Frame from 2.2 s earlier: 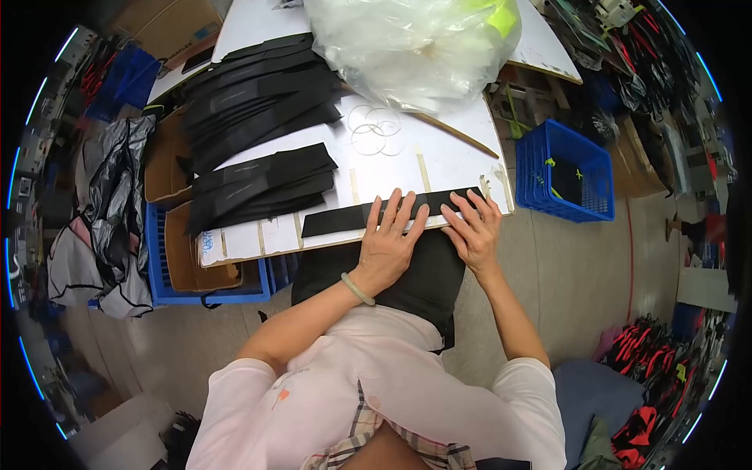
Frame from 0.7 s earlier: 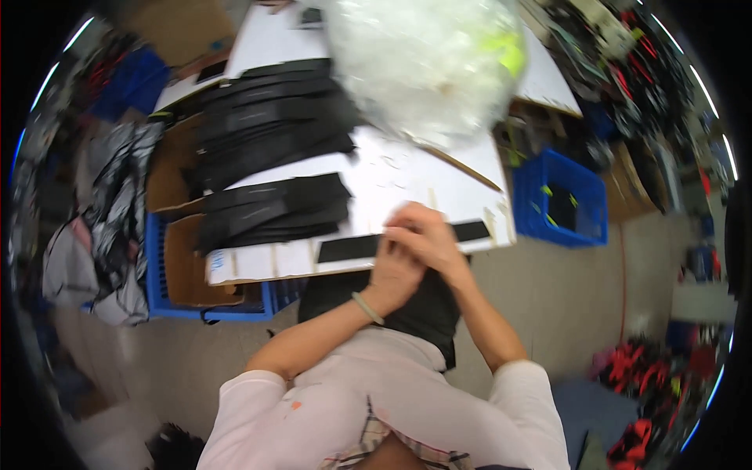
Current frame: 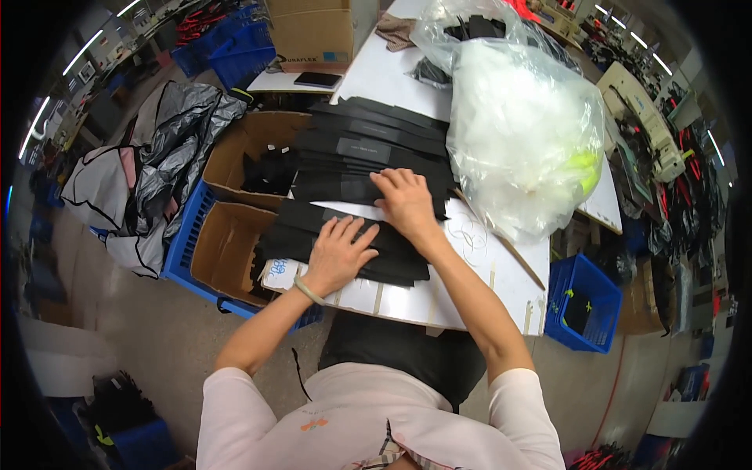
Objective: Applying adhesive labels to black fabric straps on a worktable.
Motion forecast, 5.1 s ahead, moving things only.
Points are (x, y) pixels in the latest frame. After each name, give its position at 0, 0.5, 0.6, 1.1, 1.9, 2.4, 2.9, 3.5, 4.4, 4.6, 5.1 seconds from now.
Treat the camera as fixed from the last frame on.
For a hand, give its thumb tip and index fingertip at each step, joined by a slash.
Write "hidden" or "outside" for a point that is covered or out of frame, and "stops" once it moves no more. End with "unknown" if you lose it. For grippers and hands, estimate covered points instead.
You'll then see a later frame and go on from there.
black fabric strap: (367, 188) (372, 206) (383, 213) (429, 224) (408, 247) (435, 253) (451, 259) (422, 244) (478, 282) (456, 279) (468, 261)
translucent white strip: hidden hidden hidden hidden hidden (505, 237) (486, 269) (490, 297) (528, 322) (537, 312) (497, 336)
translucent white strip: hidden hidden hidden hidden hidden (506, 221) (519, 242) (519, 242) (546, 290) (538, 290) hidden
left hand: (375, 254)/(375, 228) (363, 199)/(370, 177) (378, 192)/(396, 181) (432, 190)/(448, 203) (430, 220)/(428, 247) (469, 247)/(465, 253) (491, 277)/(493, 260) (461, 236)/(462, 237) (514, 305)/(508, 313) (492, 290)/(480, 306) (497, 249)/(491, 274)
right hand: (380, 203)/(376, 176) (394, 210)/(400, 211) (407, 224)/(411, 227) (447, 275)/(468, 254) (491, 198)/(496, 199) (515, 249)/(515, 248) (500, 296)/(507, 294) (486, 315)/(493, 313) (536, 315)/(534, 309) (536, 317)/(535, 310) (499, 344)/(503, 341)

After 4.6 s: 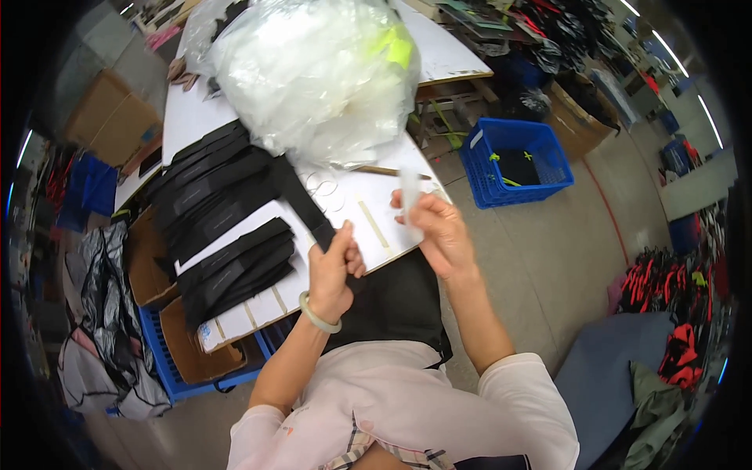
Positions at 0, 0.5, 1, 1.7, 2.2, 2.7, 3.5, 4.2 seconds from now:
black fabric strap: (325, 235) (322, 213) (332, 212) (331, 212) (382, 233) (439, 276) (426, 188) (487, 161)
translucent white strip: (411, 209) (387, 260) (404, 261) (387, 260) (414, 286) (456, 317) hidden hidden
translucent white strip: (409, 186) hidden hidden hidden hidden hidden hidden (495, 106)
left hand: (349, 223)/(351, 245) (316, 187)/(332, 211) (315, 182)/(339, 205) (324, 183)/(341, 206) (384, 196)/(396, 227) (437, 233)/(448, 265) (432, 182)/(438, 203) (500, 165)/(497, 174)
right hand: (413, 214)/(409, 208) (393, 267)/(400, 259) (404, 272)/(424, 268) (378, 260)/(394, 256) (420, 296)/(432, 293) (451, 334)/(462, 322) (522, 275)/(524, 260) (548, 204)/(542, 207)

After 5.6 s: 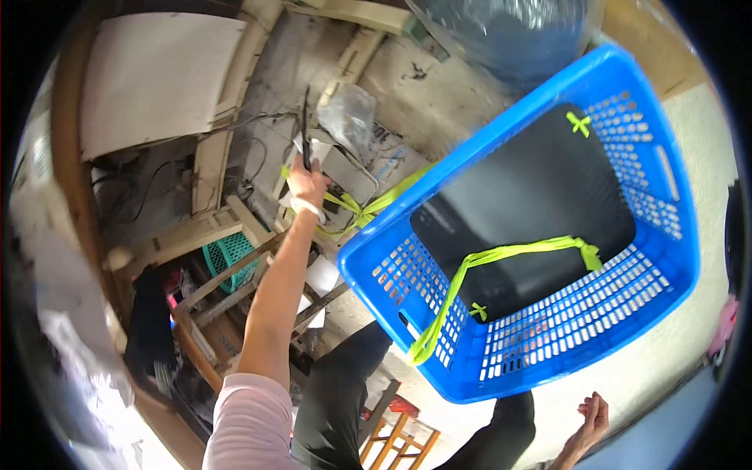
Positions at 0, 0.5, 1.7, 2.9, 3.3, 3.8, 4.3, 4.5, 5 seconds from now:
black fabric strap: (307, 153) outside outside outside outside outside stops
translucent white strip: (313, 150) outside hidden hidden hidden hidden hidden hidden hidden
left hand: (313, 158)/(312, 161) outside outside outside outside outside stops
right hand: (596, 396)/(592, 392) outside (244, 462)/(239, 456) outside outside outside stops

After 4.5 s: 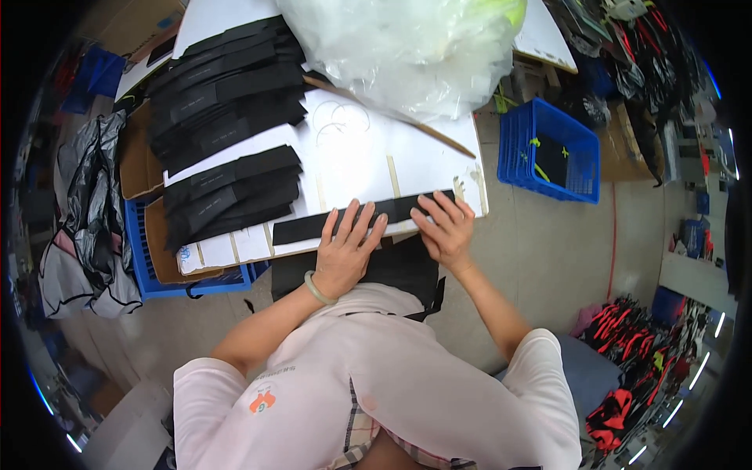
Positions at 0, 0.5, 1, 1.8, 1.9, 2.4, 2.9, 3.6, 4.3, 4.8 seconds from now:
black fabric strap: (364, 216) (366, 209) (362, 209) (360, 212) (363, 211) (365, 211) (368, 211) (351, 225) (228, 171) (234, 172)
small stack of black straps: (231, 194) (231, 194) (231, 194) (231, 194) (231, 194) (231, 194) (231, 194) (231, 194) (231, 194) (218, 204)
left hand: (365, 244)/(387, 218) (375, 239)/(391, 213) (381, 238)/(390, 211) (384, 239)/(394, 210) (386, 242)/(390, 214) (394, 239)/(403, 208) (396, 240)/(405, 209) (393, 241)/(392, 207) (238, 241)/(244, 230) (219, 225)/(243, 226)
right hand: (425, 227)/(416, 212) (430, 221)/(421, 206) (429, 220)/(421, 205) (407, 227)/(403, 211) (359, 230)/(356, 216) (317, 223)/(320, 215) (318, 220)/(321, 212) (308, 235)/(311, 227) (221, 176)/(221, 152) (230, 168)/(233, 157)

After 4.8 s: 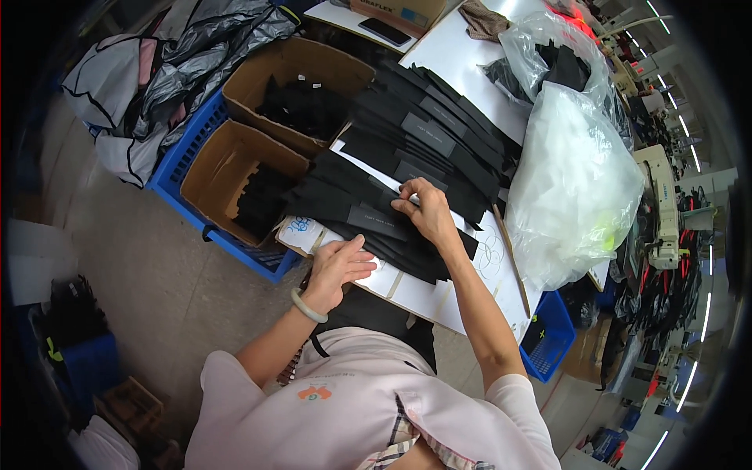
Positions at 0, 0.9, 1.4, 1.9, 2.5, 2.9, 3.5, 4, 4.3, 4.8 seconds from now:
black fabric strap: (397, 207) (277, 209) hidden hidden hidden hidden hidden hidden hidden hidden
black fabric strap: hidden hidden hidden (411, 178) (412, 173) (397, 190) (417, 183) (434, 202) (464, 237) (486, 262)
small stack of black straps: (374, 221) (258, 220) (251, 202) (262, 161) hidden hidden hidden hidden hidden hidden
large stack of black straps: (429, 137) (429, 137) (429, 137) (429, 137) (439, 136) (428, 142) (449, 147) stops
left hand: (361, 237)/(363, 249) (284, 219)/(278, 206) (237, 195)/(237, 198) (321, 155)/(313, 120) (369, 87)/(365, 85) (353, 100)/(352, 94) (366, 177)/(367, 171) (442, 201)/(451, 190) (482, 236)/(489, 238) (507, 233)/(506, 247)
right hand: (399, 201)/(406, 196) (300, 212)/(299, 201) (344, 257)/(360, 225) (336, 257)/(355, 230) (470, 177)/(499, 169) (451, 181)/(476, 174) (446, 168)/(454, 155) (450, 246)/(448, 250) (459, 277)/(458, 285) (470, 297)/(491, 291)

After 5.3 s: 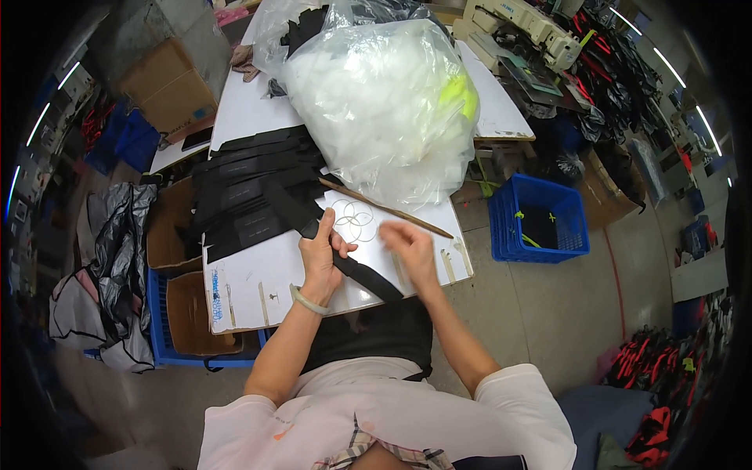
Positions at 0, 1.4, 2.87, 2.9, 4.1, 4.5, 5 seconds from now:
black fabric strap: (327, 243) (334, 141) (338, 168) (338, 169) (309, 215) (320, 222) (315, 233)
clear plastic bag of white pieces: (382, 112) (371, 100) (381, 88) (382, 91) (377, 106) stops
left hand: (331, 211)/(336, 231) (352, 119)/(349, 113) (353, 149)/(353, 148) (352, 149)/(353, 148) (289, 192)/(317, 203) (305, 198)/(324, 207) (314, 202)/(321, 224)
right hand: (387, 231)/(389, 224) (445, 121)/(450, 116) (385, 162)/(387, 158) (382, 162)/(385, 158) (338, 242)/(347, 224) (337, 253)/(349, 233) (337, 258)/(342, 252)

